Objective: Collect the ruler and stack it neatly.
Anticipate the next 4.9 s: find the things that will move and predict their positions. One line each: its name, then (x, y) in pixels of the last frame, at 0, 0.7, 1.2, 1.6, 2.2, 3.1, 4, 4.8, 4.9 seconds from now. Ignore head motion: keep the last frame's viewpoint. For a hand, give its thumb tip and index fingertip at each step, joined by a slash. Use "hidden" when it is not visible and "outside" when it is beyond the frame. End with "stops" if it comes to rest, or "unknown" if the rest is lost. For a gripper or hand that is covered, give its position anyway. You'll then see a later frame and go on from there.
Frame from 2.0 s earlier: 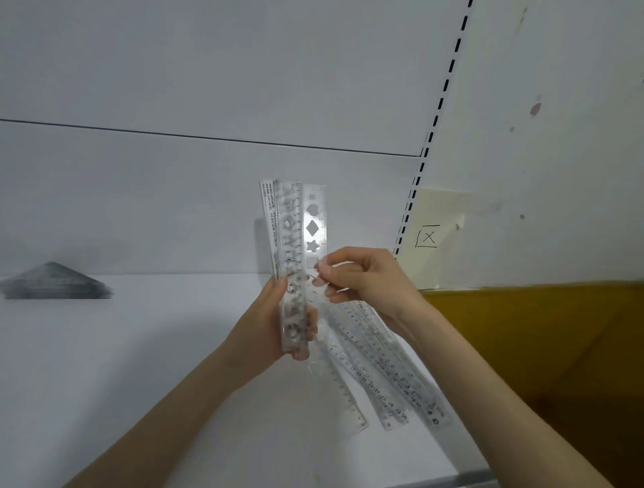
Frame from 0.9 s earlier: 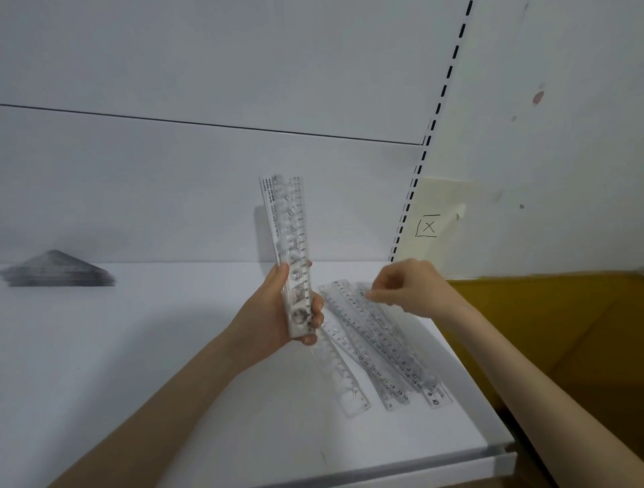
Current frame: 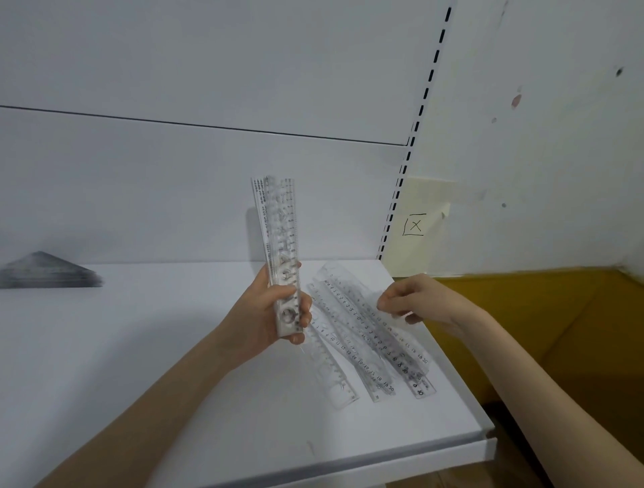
clear ruler with small numbers: (376, 315) (324, 243) (286, 251) hidden hidden hidden hidden hidden hidden
clear ruler with small numbers: hidden hidden hidden hidden (357, 327) (363, 279) (363, 243) (292, 252) (289, 254)
left hand: (299, 292)/(303, 265) (307, 292)/(307, 266) (309, 302)/(305, 263) (303, 307)/(303, 265) (306, 309)/(302, 267) (306, 308)/(302, 265) (295, 280)/(296, 263) (279, 258)/(311, 274) (281, 258)/(307, 272)
right hand: (379, 307)/(380, 311) (328, 263)/(324, 257) (290, 261)/(293, 256) (314, 265)/(328, 271) (366, 331)/(372, 314) (387, 287)/(380, 268) (383, 255)/(375, 253) (283, 273)/(298, 268) (283, 275)/(298, 268)

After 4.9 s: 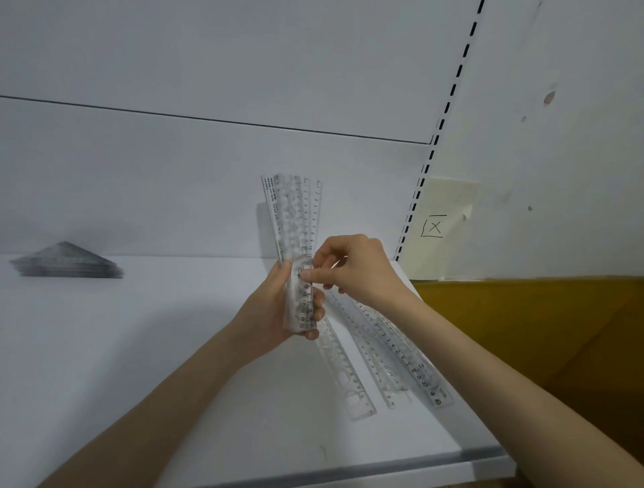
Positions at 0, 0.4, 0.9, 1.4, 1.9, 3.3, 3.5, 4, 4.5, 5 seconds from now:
clear ruler with bold numbers: hidden (394, 335) (401, 323) (411, 280) (398, 251) hidden hidden hidden hidden hidden
clear stencil ruler: hidden hidden hidden hidden hidden hidden (395, 333) (414, 311) (319, 260) (310, 259)
left hand: (298, 257)/(324, 272) (306, 271)/(307, 255) (311, 277)/(309, 263) (314, 276)/(310, 263) (315, 278)/(315, 263) (319, 294)/(313, 261) (322, 297)/(314, 266) (320, 294)/(315, 267) (316, 271)/(328, 265) (308, 270)/(325, 265)
right hand: (300, 274)/(315, 268) (367, 300)/(381, 303) (407, 326)/(407, 328) (391, 297)/(384, 274) (378, 268)/(380, 248) (369, 338)/(386, 321) (384, 341)/(393, 318) (412, 306)/(414, 310) (326, 274)/(324, 275) (314, 265)/(320, 268)

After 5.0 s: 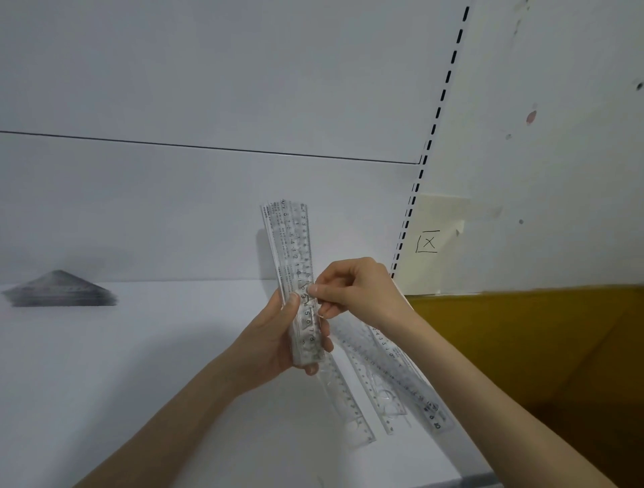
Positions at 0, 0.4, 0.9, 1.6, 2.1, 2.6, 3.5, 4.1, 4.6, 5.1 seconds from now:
bunch of clear plastic rulers: (297, 282) (290, 278) (290, 281) (284, 279) (288, 279) (284, 275) (266, 275) (252, 270) (280, 276) (256, 269)
clear stencil ruler: (304, 282) (307, 279) (310, 277) (289, 311) (289, 311) (289, 311) (306, 299) (315, 292) (289, 271) hidden
clear ruler with small numbers: hidden (387, 364) (385, 345) (368, 312) (336, 285) (299, 272) hidden hidden hidden hidden
left hand: (301, 294)/(319, 287) (299, 287)/(309, 293) (290, 285)/(311, 292) (304, 303)/(305, 285) (308, 305)/(313, 282) (306, 298)/(313, 269) (303, 315)/(292, 276) (294, 299)/(278, 273) (319, 317)/(311, 276) (300, 308)/(280, 282)
right hand: (307, 288)/(314, 290) (366, 353)/(383, 345) (388, 343)/(395, 346) (383, 306)/(370, 324) (343, 295)/(332, 297) (305, 299)/(312, 291) (300, 273)/(308, 292) (317, 300)/(327, 302) (296, 279)/(299, 282) (311, 390)/(345, 363)

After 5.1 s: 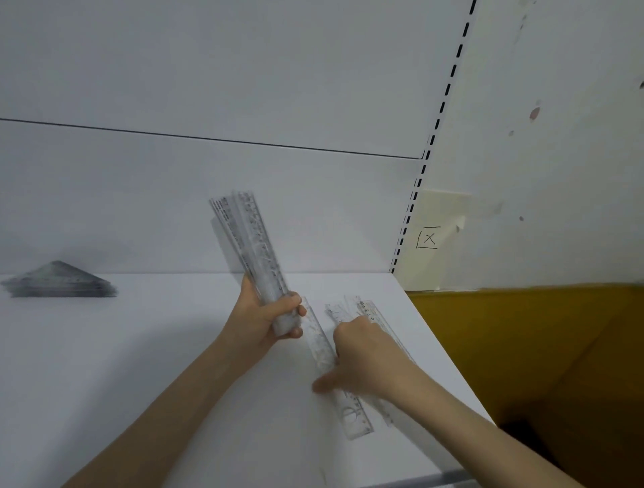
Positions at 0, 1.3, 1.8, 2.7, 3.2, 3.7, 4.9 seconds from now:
bunch of clear plastic rulers: (259, 262) (285, 271) (286, 272) (259, 259) (265, 263) (273, 263) (279, 264)
clear stencil ruler: (333, 372) (300, 268) (294, 270) hidden hidden hidden hidden
clear stencil ruler: hidden (326, 363) (326, 363) (327, 430) (319, 443) (363, 296) hidden
left hand: (302, 302)/(282, 275) (321, 310)/(317, 270) (325, 324)/(315, 274) (303, 301)/(283, 266) (310, 307)/(287, 267) (320, 313)/(298, 269) (318, 317)/(302, 274)
right hand: (312, 383)/(346, 356) (304, 268)/(309, 270) (304, 272)/(312, 275) (315, 456)/(328, 429) outside/(342, 415) (371, 326)/(370, 335) (380, 351)/(405, 350)

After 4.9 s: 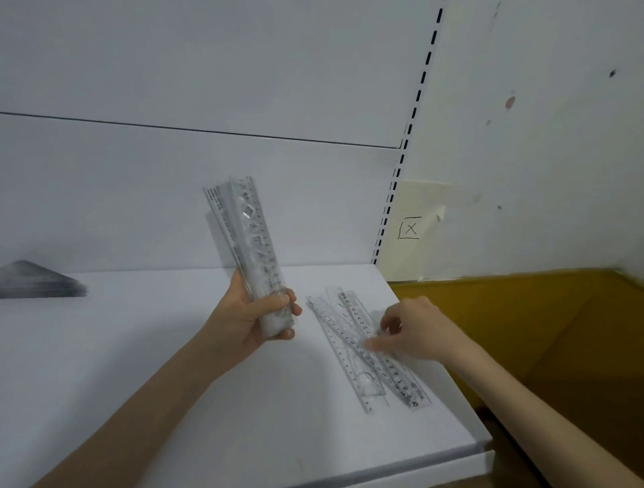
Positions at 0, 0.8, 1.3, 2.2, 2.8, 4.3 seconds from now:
bunch of clear plastic rulers: (255, 257) (261, 261) (259, 261) (269, 265) stops
clear ruler with small numbers: (359, 347) (392, 322) (373, 288) (327, 263) (276, 263) hidden
clear ruler with bold numbers: (382, 344) (382, 344) (382, 344) (382, 344) (382, 344) (357, 277)
left hand: (295, 309)/(279, 266) (297, 315)/(284, 271) (296, 312)/(284, 270) (306, 321)/(294, 273) stops
right hand: (361, 341)/(386, 339) (399, 318)/(401, 326) (374, 315)/(382, 277) (337, 283)/(339, 277) (274, 272)/(286, 277) (365, 276)/(363, 279)

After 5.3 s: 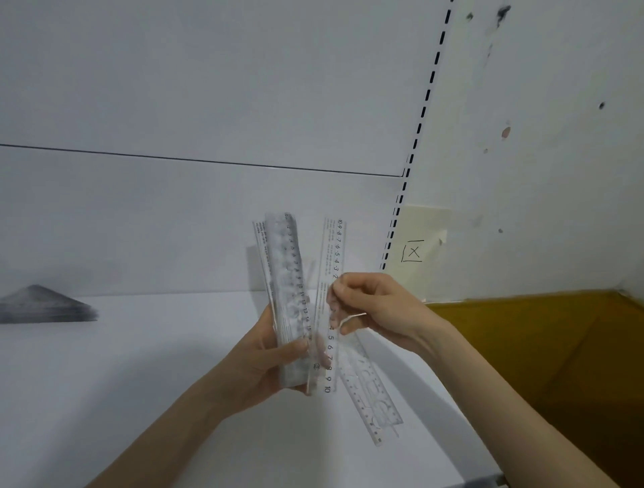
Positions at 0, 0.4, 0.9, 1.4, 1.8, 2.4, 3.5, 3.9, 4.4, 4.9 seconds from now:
bunch of clear plastic rulers: (286, 300) (286, 299) (272, 293) (270, 291) (276, 293) (295, 301) (277, 295) (283, 298) (289, 298) (289, 298)
clear ruler with bold numbers: (328, 304) (305, 290) hidden hidden hidden hidden hidden hidden hidden hidden
clear stencil ruler: (366, 373) (366, 373) (366, 373) (386, 355) (426, 362) (324, 294) hidden hidden hidden hidden
clear stencil ruler: (358, 383) (358, 383) (358, 383) (358, 383) (358, 383) (358, 383) (432, 384) (424, 347) (358, 326) (345, 309)
left hand: (320, 351)/(318, 296) (316, 347)/(313, 293) (306, 346)/(299, 296) (303, 345)/(296, 297) (311, 350)/(301, 301) (325, 362)/(321, 304) (315, 359)/(302, 304) (322, 365)/(308, 306) (317, 364)/(312, 300) (320, 364)/(313, 303)
right hand: (332, 288)/(331, 305) (304, 273)/(310, 287) (350, 317)/(368, 339) (373, 362)/(388, 353) (411, 364)/(430, 362) (321, 297)/(321, 301) (416, 376)/(428, 362) (413, 337)/(415, 338) (358, 314)/(364, 315) (346, 288)/(342, 297)

